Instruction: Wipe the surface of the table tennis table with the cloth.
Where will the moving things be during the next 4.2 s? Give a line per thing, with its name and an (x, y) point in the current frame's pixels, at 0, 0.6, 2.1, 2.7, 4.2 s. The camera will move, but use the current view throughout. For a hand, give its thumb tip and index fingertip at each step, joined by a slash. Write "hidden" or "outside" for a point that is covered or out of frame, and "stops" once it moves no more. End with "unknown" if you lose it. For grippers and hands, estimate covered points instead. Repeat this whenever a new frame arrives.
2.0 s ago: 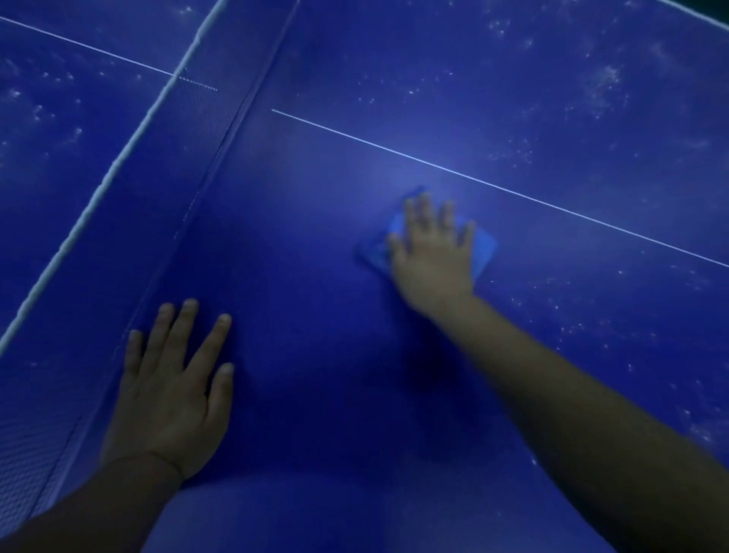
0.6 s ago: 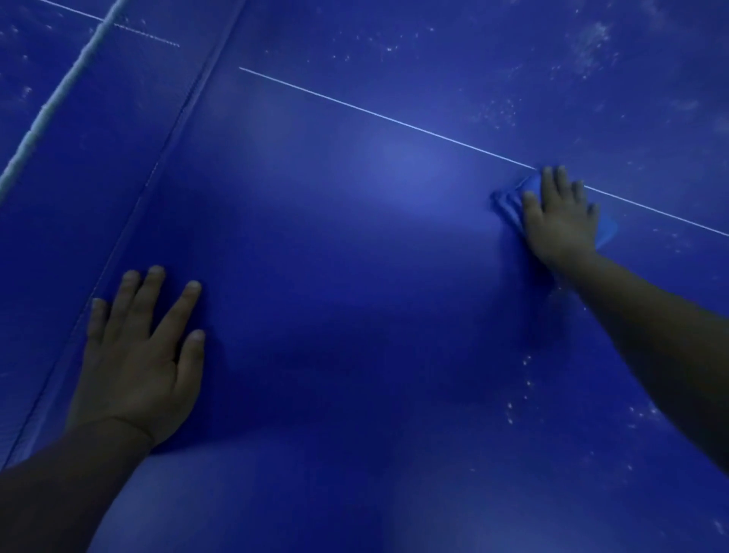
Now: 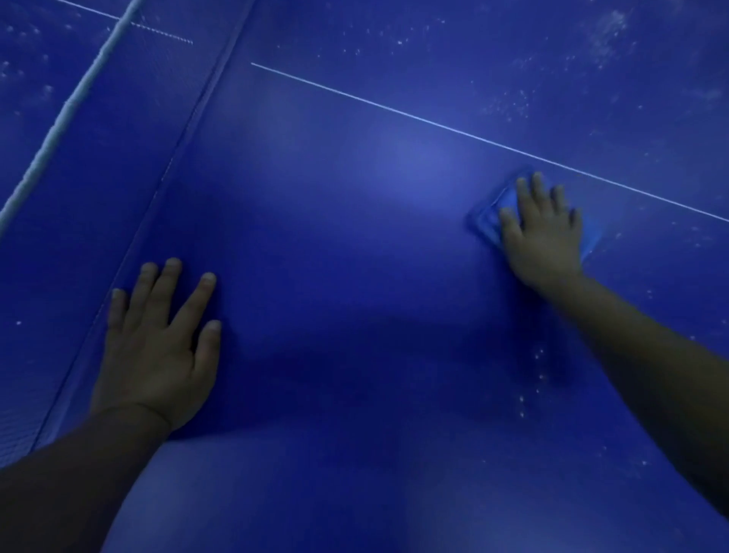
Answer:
folded blue cloth: (536, 226) (481, 303) outside outside outside
left hand: (211, 317)/(200, 273) (215, 321)/(200, 271) outside/(294, 476) stops
right hand: (504, 210)/(520, 181) (445, 304)/(453, 257) outside outside outside/(559, 505)

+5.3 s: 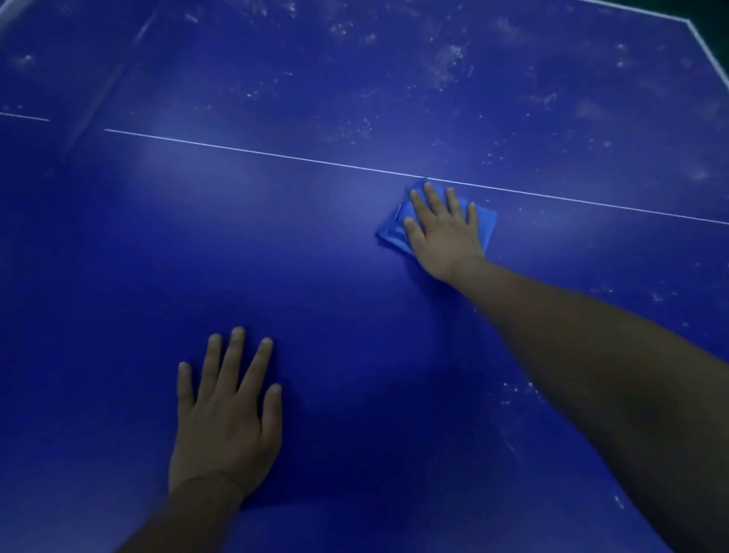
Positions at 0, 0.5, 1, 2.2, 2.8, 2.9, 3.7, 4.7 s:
folded blue cloth: (439, 225) (411, 240) (541, 233) (429, 310) (446, 347) (460, 346) (559, 318) outside
left hand: (272, 384)/(261, 340) (271, 389)/(260, 342) (270, 388)/(260, 342) (273, 385)/(260, 340) (274, 386)/(260, 342) (272, 384)/(259, 341) (275, 383)/(261, 335) outside
right hand: (411, 220)/(419, 192) (380, 231)/(392, 203) (519, 209)/(546, 202) (402, 335)/(388, 298) (418, 367)/(405, 325) (442, 371)/(419, 334) (522, 302)/(538, 278) outside/(439, 534)

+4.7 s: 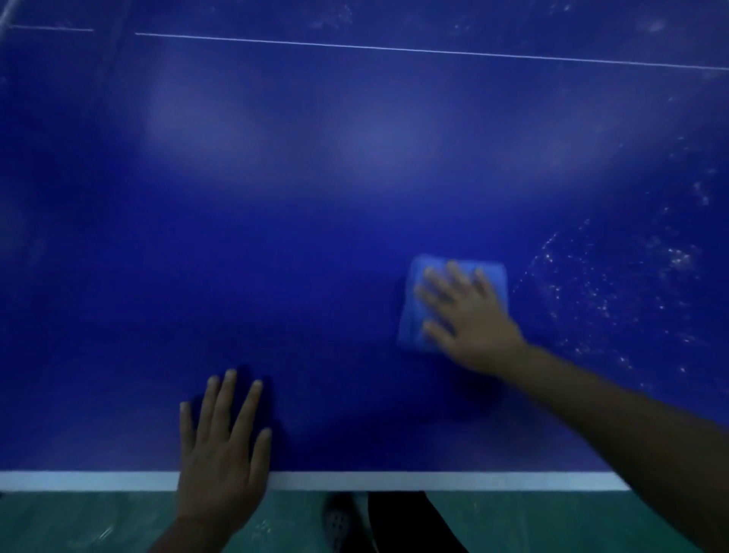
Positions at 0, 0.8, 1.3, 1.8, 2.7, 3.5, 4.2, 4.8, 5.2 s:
folded blue cloth: (454, 306) (461, 340) (586, 430) (616, 422) (631, 413) (641, 416) (676, 423) (616, 419) (578, 204)
left hand: (267, 423)/(255, 382) (266, 433)/(252, 385) (264, 430)/(249, 383) (265, 433)/(250, 383) (469, 449)/(443, 399) (468, 446)/(438, 395) (469, 445)/(441, 396) (477, 441)/(441, 400) (473, 440)/(443, 397)
right hand: (424, 324)/(415, 285) (426, 327)/(450, 299) (554, 395)/(589, 379) (583, 392)/(613, 372) (595, 409)/(602, 369) (607, 409)/(614, 374) (642, 433)/(637, 389) (587, 442)/(563, 399) (553, 206)/(553, 179)

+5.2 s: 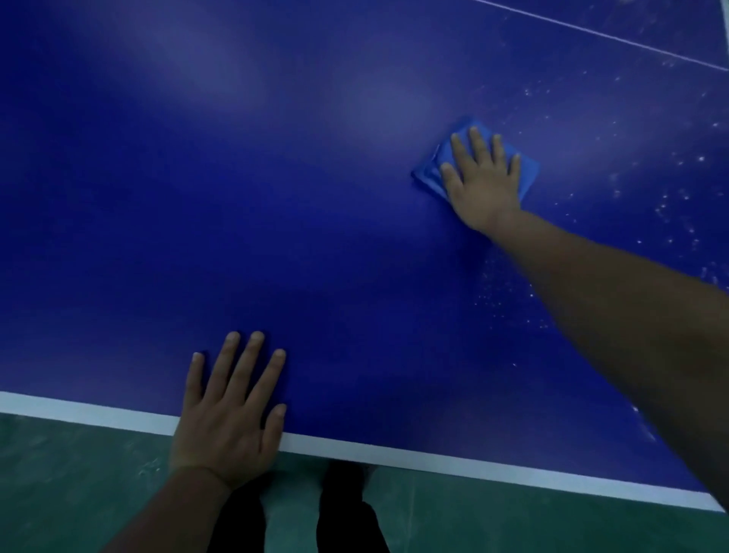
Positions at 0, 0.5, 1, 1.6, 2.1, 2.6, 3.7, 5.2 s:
folded blue cloth: (476, 170) (525, 183) (510, 280) (591, 426) (554, 427) (444, 374) (485, 44) (594, 54)
left hand: (281, 396)/(273, 349) (279, 398)/(271, 353) (282, 395)/(270, 348) (280, 401)/(272, 349) (279, 401)/(271, 347) (281, 400)/(273, 346) (384, 149)/(358, 125) (378, 155)/(357, 124)
right hand: (447, 165)/(459, 138) (494, 177)/(507, 152) (478, 291)/(476, 253) (555, 407)/(578, 376) (522, 411)/(547, 380) (404, 373)/(423, 335) (460, 40)/(466, 20) (577, 35)/(596, 24)

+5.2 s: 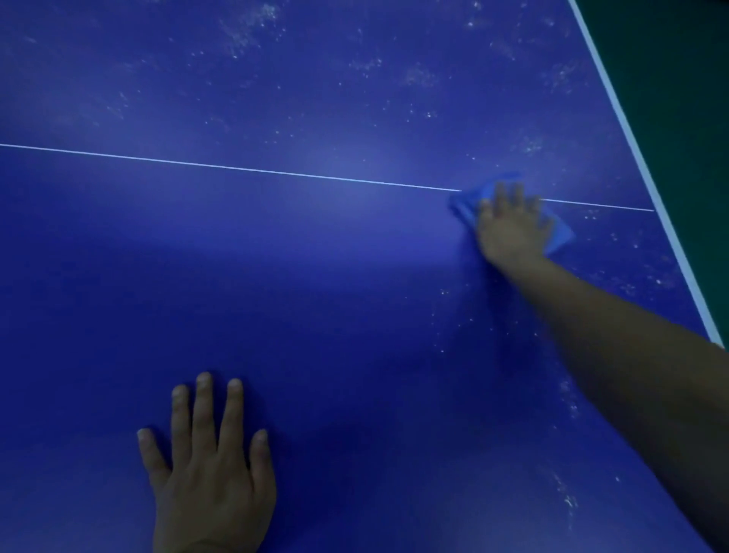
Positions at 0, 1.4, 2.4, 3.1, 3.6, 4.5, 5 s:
folded blue cloth: (510, 219) (474, 319) (497, 249) (509, 417) outside outside outside
left hand: (256, 428)/(227, 380) (256, 430)/(225, 382) (257, 428)/(228, 382) (257, 429)/(226, 374) (268, 439)/(226, 377) outside outside
right hand: (486, 204)/(505, 185) (443, 334)/(435, 293) (466, 247)/(476, 217) (478, 434)/(456, 391) outside/(465, 544) outside outside

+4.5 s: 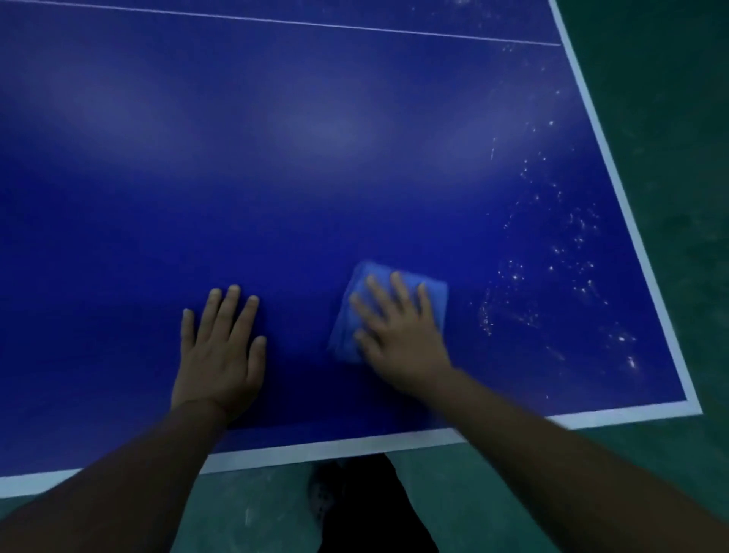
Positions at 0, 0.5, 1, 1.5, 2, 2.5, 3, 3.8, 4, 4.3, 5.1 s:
folded blue cloth: (390, 317) (353, 377) (414, 393) (446, 376) (369, 331) (417, 358) (473, 366) (515, 376) (571, 357) (630, 368) (645, 352)
left hand: (258, 335)/(248, 300) (257, 335)/(249, 296) (255, 333)/(248, 296) (252, 334)/(245, 297) (255, 333)/(247, 298) (257, 334)/(248, 297) (255, 333)/(245, 297) (405, 394)/(383, 357) (460, 396)/(429, 357) (466, 396)/(425, 355) (468, 395)/(426, 353)
right hand: (358, 330)/(356, 294) (331, 403)/(312, 368) (398, 421)/(373, 388) (413, 379)/(425, 340) (338, 344)/(338, 308) (388, 372)/(384, 333) (442, 366)/(455, 332) (487, 367)/(496, 335) (544, 358)/(544, 324) (602, 360)/(609, 333) (627, 351)/(617, 327)

